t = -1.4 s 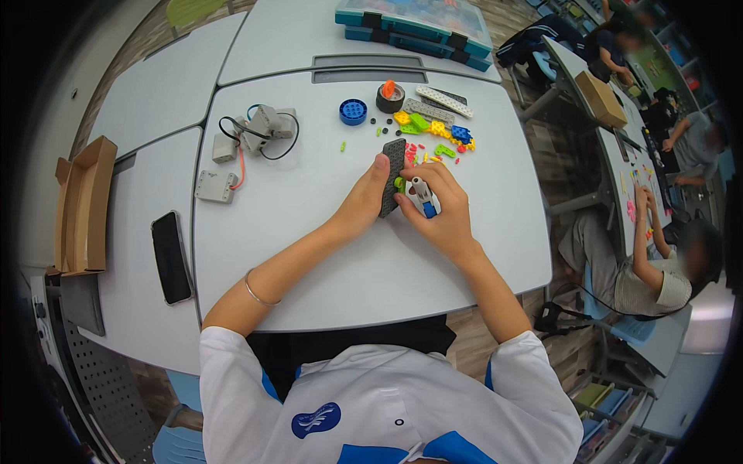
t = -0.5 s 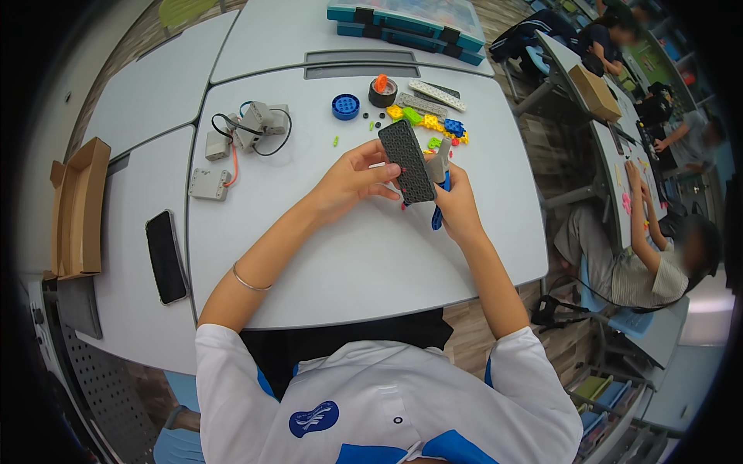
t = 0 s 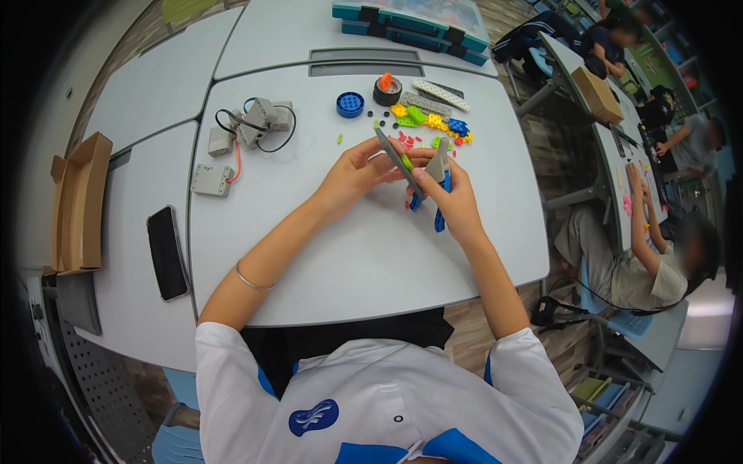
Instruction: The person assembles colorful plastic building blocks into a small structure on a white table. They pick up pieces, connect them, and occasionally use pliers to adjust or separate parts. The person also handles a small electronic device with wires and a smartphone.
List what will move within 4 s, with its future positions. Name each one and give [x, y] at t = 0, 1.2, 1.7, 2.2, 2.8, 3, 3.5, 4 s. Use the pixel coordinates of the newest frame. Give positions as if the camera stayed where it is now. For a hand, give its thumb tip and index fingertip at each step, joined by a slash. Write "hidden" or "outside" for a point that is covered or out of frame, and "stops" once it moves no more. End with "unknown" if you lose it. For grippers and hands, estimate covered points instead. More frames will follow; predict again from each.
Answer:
dark gray perforated plate: [398, 161] [402, 161] [382, 145] [385, 146] [393, 149] [400, 158] [402, 161] [416, 148]
gray pliers with blue handles: [438, 177] [442, 180] [479, 164] [457, 167] [429, 207] [429, 206] [424, 207] [428, 201]
lime green angled piece: [407, 162] [416, 167] [460, 144] [429, 172] stops
left hand: [392, 160]/[402, 142] [411, 200]/[415, 156] [396, 168]/[397, 139] [380, 145]/[400, 141] [386, 160]/[404, 156] [389, 170]/[407, 165] [392, 169]/[405, 167] [388, 148]/[403, 153]
right hand: [415, 170]/[411, 159] [419, 175]/[418, 159] [453, 153]/[455, 150] [447, 168]/[453, 154] [423, 174]/[410, 212] [421, 174]/[409, 212] [414, 176]/[410, 211] [421, 168]/[412, 202]

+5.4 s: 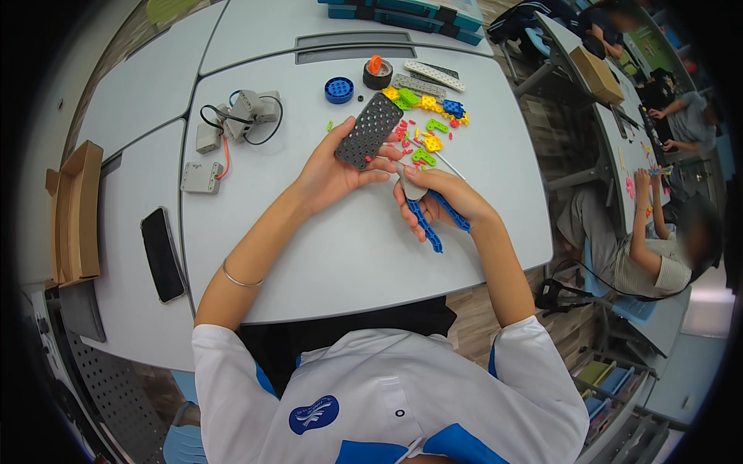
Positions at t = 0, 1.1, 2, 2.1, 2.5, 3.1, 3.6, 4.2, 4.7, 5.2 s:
dark gray perforated plate: [369, 131] [379, 136] [388, 146] [387, 145] [383, 131] [343, 120] [350, 142] [350, 139] [354, 141] [348, 144]
gray pliers with blue handles: [419, 195] [411, 202] [406, 204] [406, 204] [412, 202] [431, 178] [428, 180] [409, 203] [439, 190] [501, 139]
left hand: [348, 117]/[391, 133] [363, 127]/[396, 140] [383, 146]/[405, 150] [381, 145]/[404, 150] [369, 126]/[385, 130] [334, 123]/[355, 118] [344, 158]/[341, 125] [362, 165]/[374, 145] [367, 160]/[371, 153] [349, 151]/[346, 122]
right hand: [408, 166]/[404, 202] [399, 175]/[398, 209] [392, 176]/[394, 210] [391, 177]/[395, 211] [396, 178]/[401, 213] [429, 150]/[407, 163] [426, 152]/[401, 160] [398, 178]/[380, 197] [427, 167]/[408, 183] [487, 131]/[488, 129]

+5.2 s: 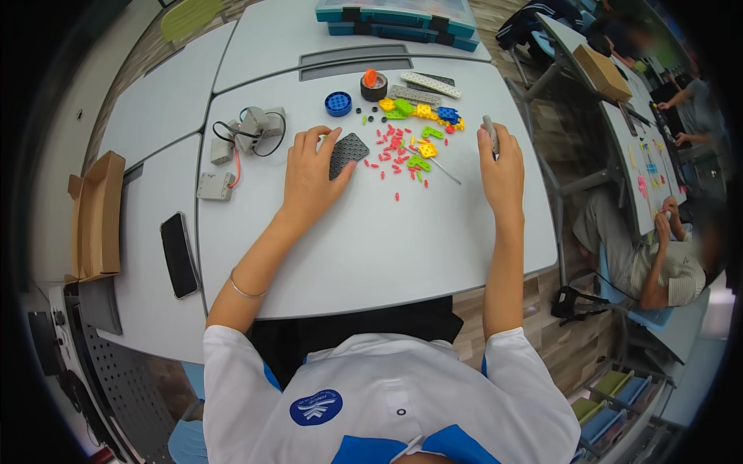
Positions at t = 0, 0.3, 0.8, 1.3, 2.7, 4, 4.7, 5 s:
dark gray perforated plate: [346, 154] [340, 155] [346, 148] [350, 151] [364, 165] [367, 162] [355, 151] [354, 152]
gray pliers with blue handles: [493, 142] [465, 162] [467, 169] stops
left hand: [348, 161]/[343, 134] [344, 168]/[333, 140] [321, 137]/[350, 139] [327, 141]/[357, 144] [346, 158]/[374, 160] [353, 159]/[377, 155] [336, 147]/[365, 141] [336, 145]/[364, 140]
right hand: [480, 135]/[484, 133] [454, 161]/[462, 148] [424, 165]/[428, 151] [388, 182]/[387, 174] [384, 185]/[384, 181] [387, 185]/[385, 178] [452, 152]/[461, 141] [454, 168]/[462, 155]

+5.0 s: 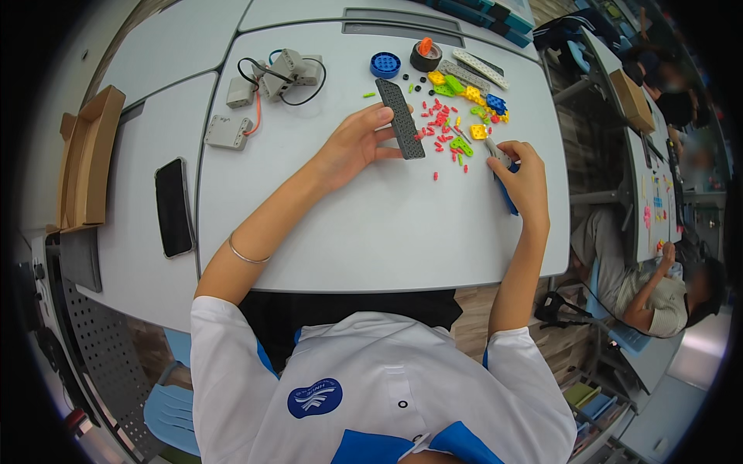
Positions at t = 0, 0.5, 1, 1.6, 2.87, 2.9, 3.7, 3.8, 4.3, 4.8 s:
dark gray perforated plate: [401, 119] [404, 126] [410, 132] [408, 137] [398, 130] [396, 129] [391, 120] [391, 120] [392, 115] [392, 113]
gray pliers with blue handles: [504, 166] [451, 166] [440, 175] [430, 182] [431, 167] [431, 167] [432, 158] [432, 158] [434, 157] [437, 155]
left hand: [386, 108]/[410, 109] [398, 118]/[415, 117] [407, 129]/[413, 126] [407, 130]/[411, 136] [394, 121]/[403, 129] [393, 120]/[402, 129] [387, 110]/[396, 119] [387, 108]/[396, 118] [391, 108]/[398, 113] [392, 107]/[398, 106]
right hand: [490, 158]/[500, 147] [437, 166]/[439, 145] [425, 175]/[424, 156] [416, 185]/[414, 157] [438, 200]/[442, 151] [437, 198]/[441, 151] [438, 180]/[441, 144] stops

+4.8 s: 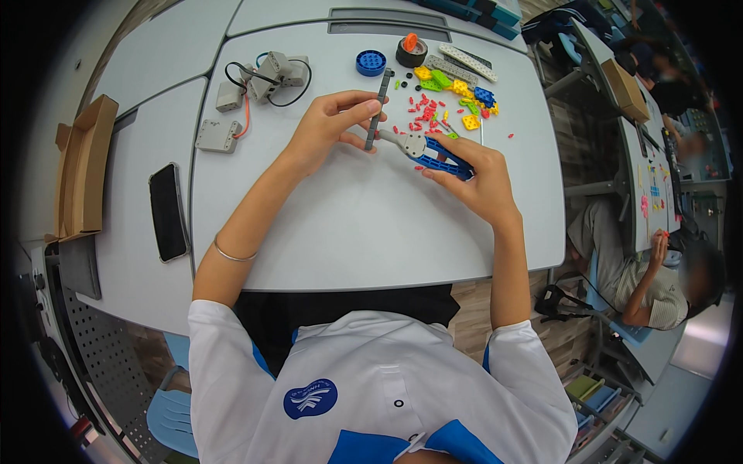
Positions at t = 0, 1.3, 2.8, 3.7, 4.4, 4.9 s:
dark gray perforated plate: [378, 109] [336, 96] [388, 81] [376, 87] [395, 94] [382, 87]
gray pliers with blue handles: [424, 148] [468, 133] [502, 126] [504, 138] [490, 139] [502, 137]
left hand: [377, 103]/[384, 103] [344, 109]/[351, 94] [409, 100]/[406, 91] [378, 100]/[376, 88] [392, 98]/[400, 86] [390, 91]/[386, 90]
right hand: [426, 176]/[434, 138] [464, 158]/[481, 124] [490, 149]/[509, 126] [487, 153]/[510, 138] [478, 161]/[492, 134] [484, 144]/[494, 123]

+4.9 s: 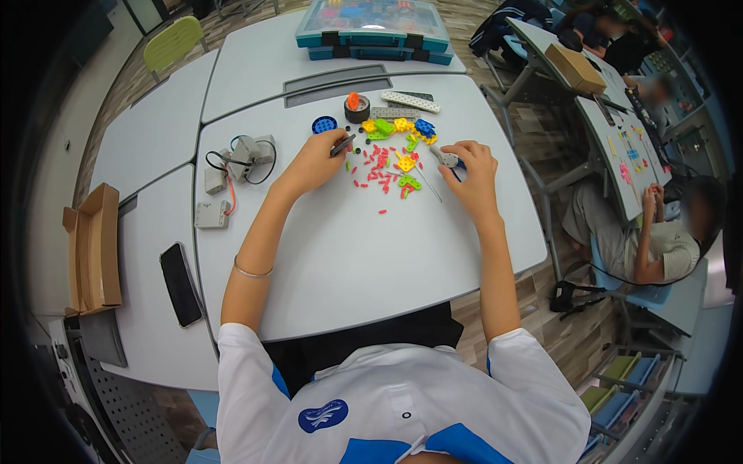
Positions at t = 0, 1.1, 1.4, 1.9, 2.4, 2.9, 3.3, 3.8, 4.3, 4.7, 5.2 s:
dark gray perforated plate: [341, 146] [362, 134] [372, 141] [362, 138] [362, 141] [363, 144] [359, 149] [356, 145] [361, 161] [364, 159] [366, 155]
lime green angled piece: [411, 144] [411, 144] [411, 144] [411, 144] [411, 144] [411, 144] [392, 158] [391, 153] [393, 153] [397, 158] [386, 138]
thin light gray axle rod: [430, 186] [430, 186] [430, 186] [430, 186] [406, 178] [390, 182] [396, 185] stops
left hand: [349, 149]/[346, 148] [361, 144]/[360, 128] [365, 149]/[372, 130] [353, 147]/[363, 135] [354, 148]/[362, 130] [355, 153]/[364, 136] [363, 158]/[365, 149] [357, 156]/[359, 152] [358, 184]/[357, 157] [365, 178]/[361, 156] [366, 171]/[362, 152]
right hand: [442, 172]/[446, 151] [411, 165]/[401, 157] [417, 176]/[412, 169] [437, 180]/[430, 172] [414, 188]/[409, 179] [404, 185]/[399, 173] [407, 165]/[401, 152] [409, 157]/[406, 150] [407, 159]/[405, 149] [416, 163]/[419, 155] [402, 145]/[402, 138]

